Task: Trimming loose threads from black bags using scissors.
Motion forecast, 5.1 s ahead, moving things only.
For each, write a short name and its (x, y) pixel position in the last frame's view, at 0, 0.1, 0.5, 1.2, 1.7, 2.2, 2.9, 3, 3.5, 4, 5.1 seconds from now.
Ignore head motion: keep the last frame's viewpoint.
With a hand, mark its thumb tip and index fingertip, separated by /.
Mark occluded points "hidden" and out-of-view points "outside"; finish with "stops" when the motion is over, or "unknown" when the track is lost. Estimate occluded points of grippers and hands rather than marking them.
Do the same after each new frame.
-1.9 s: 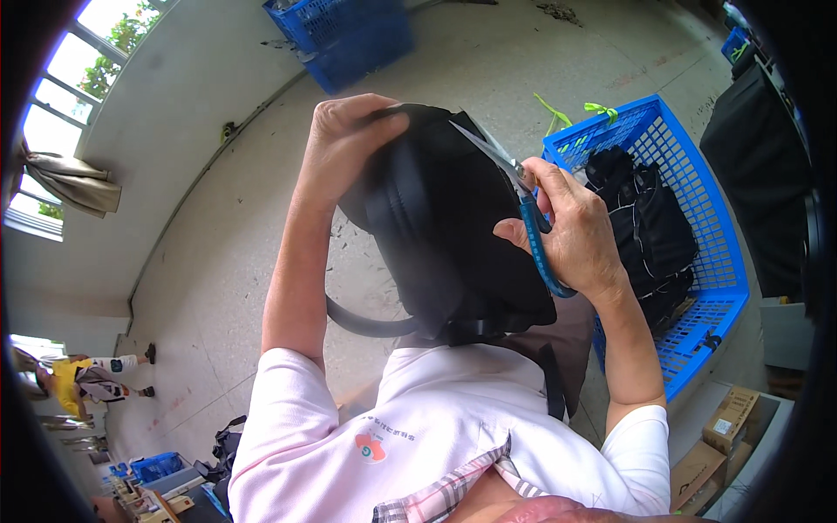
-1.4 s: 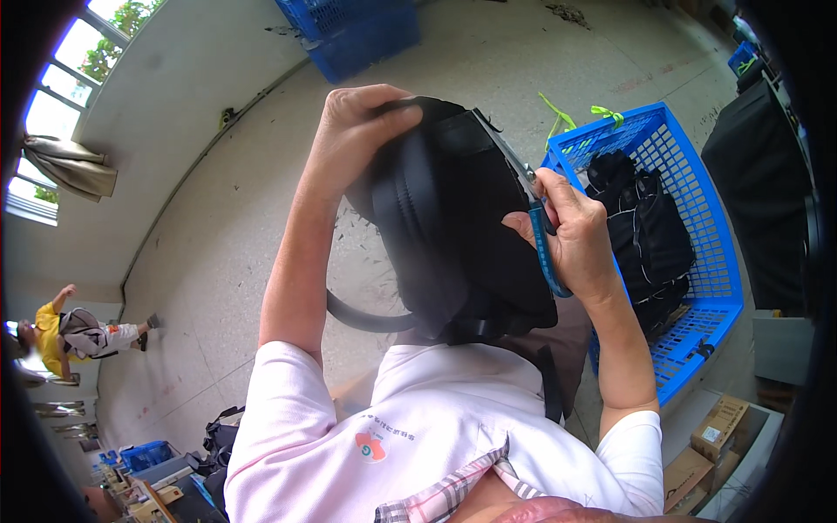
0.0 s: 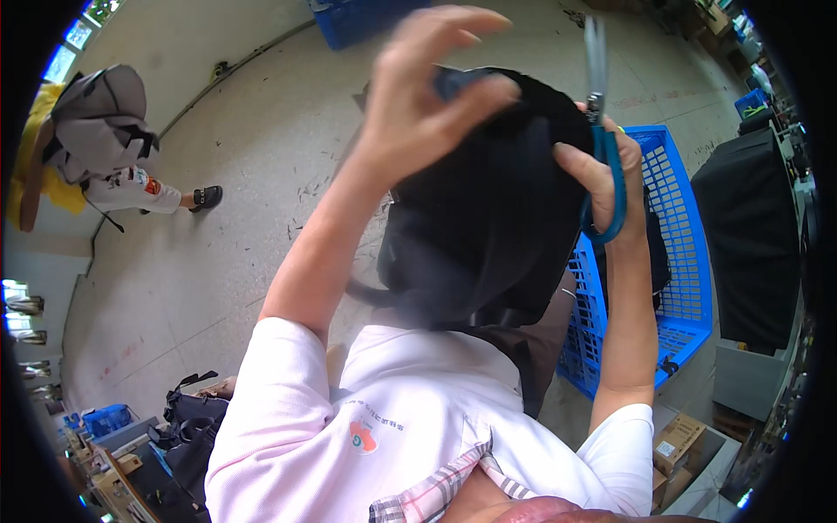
scissors with teal and yellow handles: (596, 115) (650, 124) (639, 204) (602, 236) (583, 275) (580, 275) (580, 270) (581, 269) (582, 265) (561, 236) (562, 237)
black bag with straps: (481, 203) (497, 177) (468, 136) (441, 248) (430, 251) (429, 254) (428, 258) (426, 257) (428, 259) (441, 259) (441, 248)
left hand: (488, 78)/(469, 38) (373, 72)/(358, 49) (355, 95)/(365, 77) (454, 190)/(462, 176) (422, 178)/(431, 165) (418, 181)/(428, 168) (416, 191)/(428, 181) (414, 193)/(426, 182) (417, 196)/(430, 183) (446, 202)/(457, 185) (359, 142)/(361, 122)
right hand: (566, 150)/(575, 111) (613, 137)/(611, 102) (588, 214)/(600, 190) (568, 255)/(580, 231) (552, 312)/(586, 272) (557, 301)/(584, 278) (559, 303)/(587, 272) (561, 303)/(588, 270) (566, 294)/(590, 265) (539, 270)/(543, 231) (544, 292)/(561, 235)

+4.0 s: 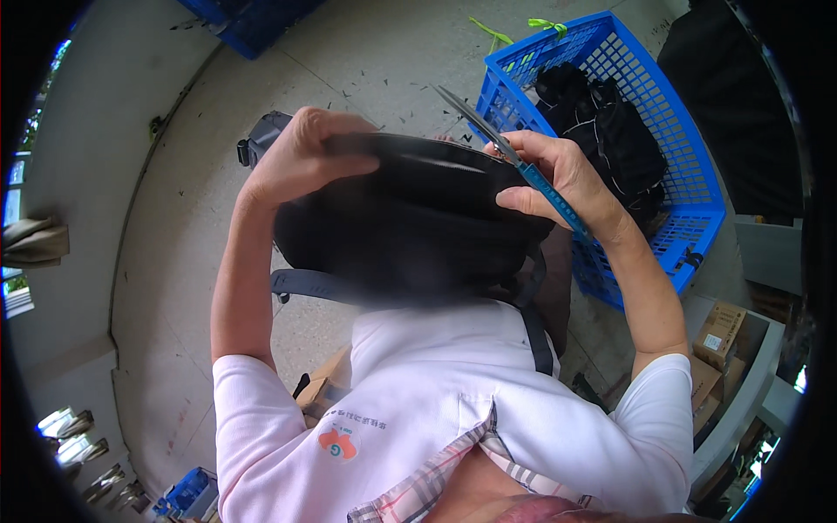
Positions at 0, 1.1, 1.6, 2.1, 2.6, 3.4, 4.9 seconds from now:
scissors with teal and yellow handles: (514, 157) (513, 159) (513, 145) (486, 158) (432, 138) (371, 131) (419, 166)
black bag with straps: (412, 220) (410, 209) (405, 196) (410, 203) (409, 210) (366, 191) (308, 503)
left hand: (370, 168)/(377, 145) (261, 147)/(256, 126) (271, 150)/(264, 122) (261, 167)/(254, 136) (265, 174)/(257, 147) (370, 285)/(328, 307) outside
right hand: (498, 205)/(493, 158) (510, 231)/(515, 156) (503, 211)/(503, 141) (480, 228)/(483, 139) (435, 202)/(437, 132) (401, 180)/(349, 148) (434, 194)/(416, 162)

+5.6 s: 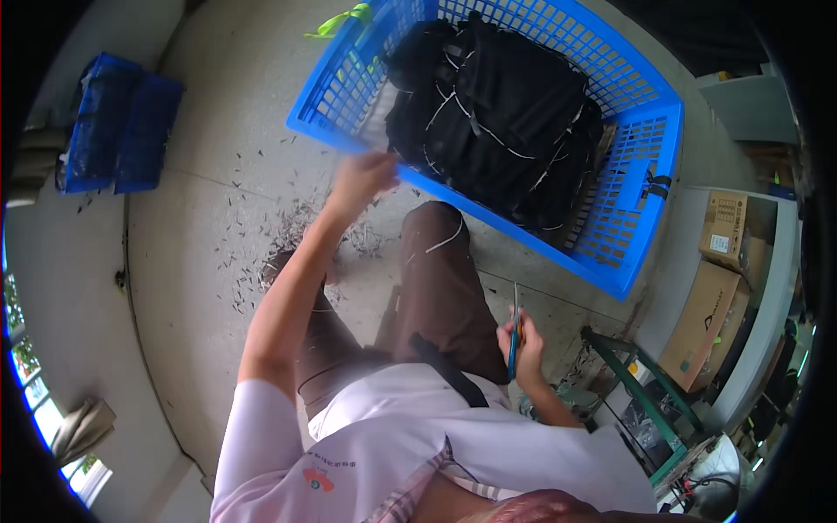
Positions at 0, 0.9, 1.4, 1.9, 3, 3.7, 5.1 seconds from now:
scissors with teal and yellow handles: (515, 327) (568, 314) (627, 248) (433, 312) (326, 361) (216, 385) (182, 389)
black bag with straps: (504, 111) (640, 23) outside (291, 408) (243, 426) (227, 467) (215, 476)
left hand: (386, 167)/(392, 165) outside unknown
right hand: (500, 330)/(515, 310) (555, 311)/(575, 295) (556, 288)/(616, 212) (415, 367)/(425, 298) (325, 393)/(332, 354) (254, 431)/(221, 363) (224, 419)/(179, 379)

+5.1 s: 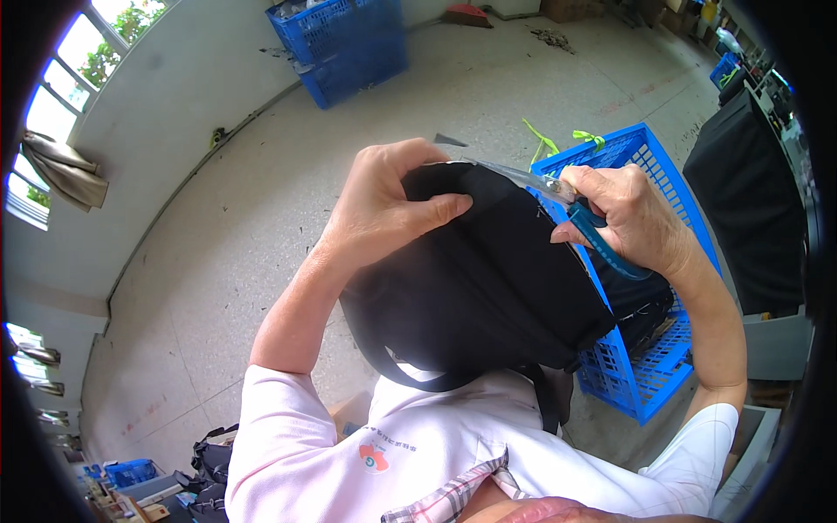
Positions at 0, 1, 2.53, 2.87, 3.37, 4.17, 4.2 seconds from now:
scissors with teal and yellow handles: (565, 195) (626, 272) (604, 229) (595, 231) (542, 175) (625, 236) (608, 246)
black bag with straps: (473, 277) (448, 242) (471, 287) (471, 290) (469, 288) (455, 213) (454, 220)
left hand: (469, 206)/(456, 182) (445, 176)/(443, 147) (512, 261)/(506, 228) (517, 269)/(511, 239) (523, 239)/(518, 207) (342, 136)/(345, 118) (343, 139)/(346, 120)
right hand: (553, 241)/(570, 190) (589, 288)/(598, 243) (601, 270)/(605, 214) (592, 275)/(596, 218) (542, 220)/(534, 176) (592, 261)/(598, 226) (579, 272)/(586, 238)

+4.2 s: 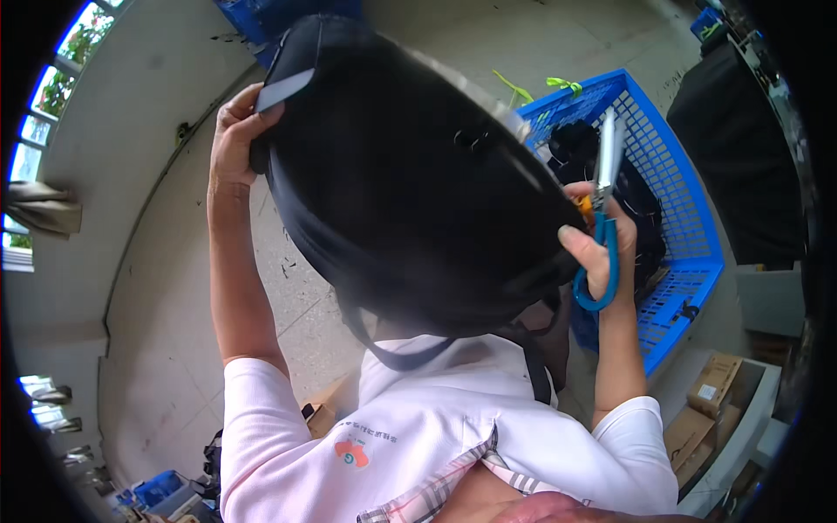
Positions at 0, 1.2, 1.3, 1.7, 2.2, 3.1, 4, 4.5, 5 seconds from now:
scissors with teal and yellow handles: (599, 200) (562, 261) (575, 255) (574, 222) (542, 214) (520, 202) (491, 188) (469, 181) (464, 178)
black bag with straps: (416, 183) (421, 224) (413, 220) (420, 218) (401, 226) (404, 230) (395, 232) stops
left hand: (285, 111)/(287, 90) (296, 156)/(311, 130) (290, 150)/(304, 128) (296, 138)/(302, 121) (281, 153)/(289, 136) (279, 163)/(289, 143) (276, 170)/(291, 140) (273, 176)/(287, 140) (271, 179)/(287, 147)
right hand: (568, 231)/(573, 192) (547, 289)/(565, 259) (557, 286)/(576, 247) (553, 273)/(571, 216) (523, 259)/(537, 204) (504, 242)/(523, 194) (471, 223)/(494, 183) (455, 224)/(474, 169) (451, 217)/(468, 171)

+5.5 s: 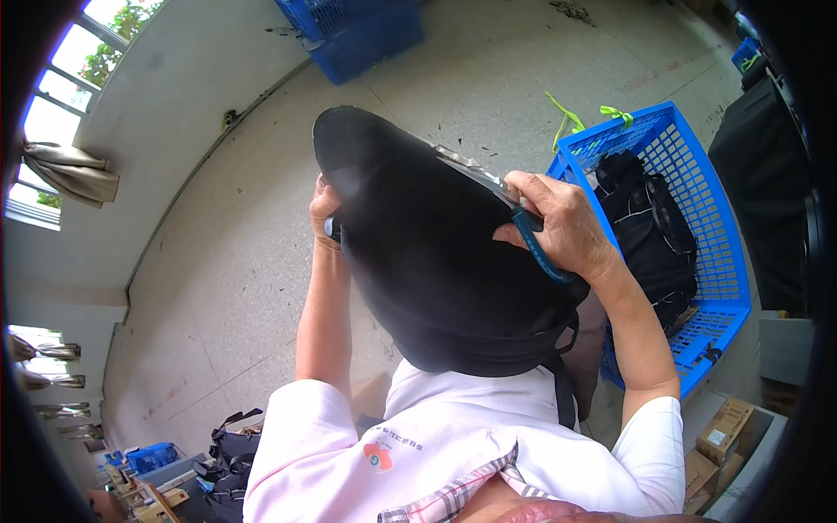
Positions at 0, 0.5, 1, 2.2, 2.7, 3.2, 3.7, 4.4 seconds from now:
scissors with teal and yellow handles: (511, 200) (508, 196) (503, 194) (502, 312) (470, 390) (490, 238) (477, 239) (459, 237)
black bag with straps: (445, 251) (445, 256) (450, 255) (383, 305) (345, 340) (402, 290) (395, 285) (388, 283)
left hand: (334, 185)/(351, 159) (337, 183)/(349, 161) (341, 184)/(347, 164) (240, 262)/(253, 255) (226, 292)/(233, 292) (284, 216)/(298, 190) (299, 212)/(309, 185) (305, 208)/(310, 187)
right hand: (493, 236)/(514, 194) (490, 241)/(514, 195) (487, 238)/(511, 197) (516, 302)/(505, 262) (505, 346)/(468, 336) (478, 306)/(489, 220) (470, 294)/(481, 225) (451, 295)/(463, 221)

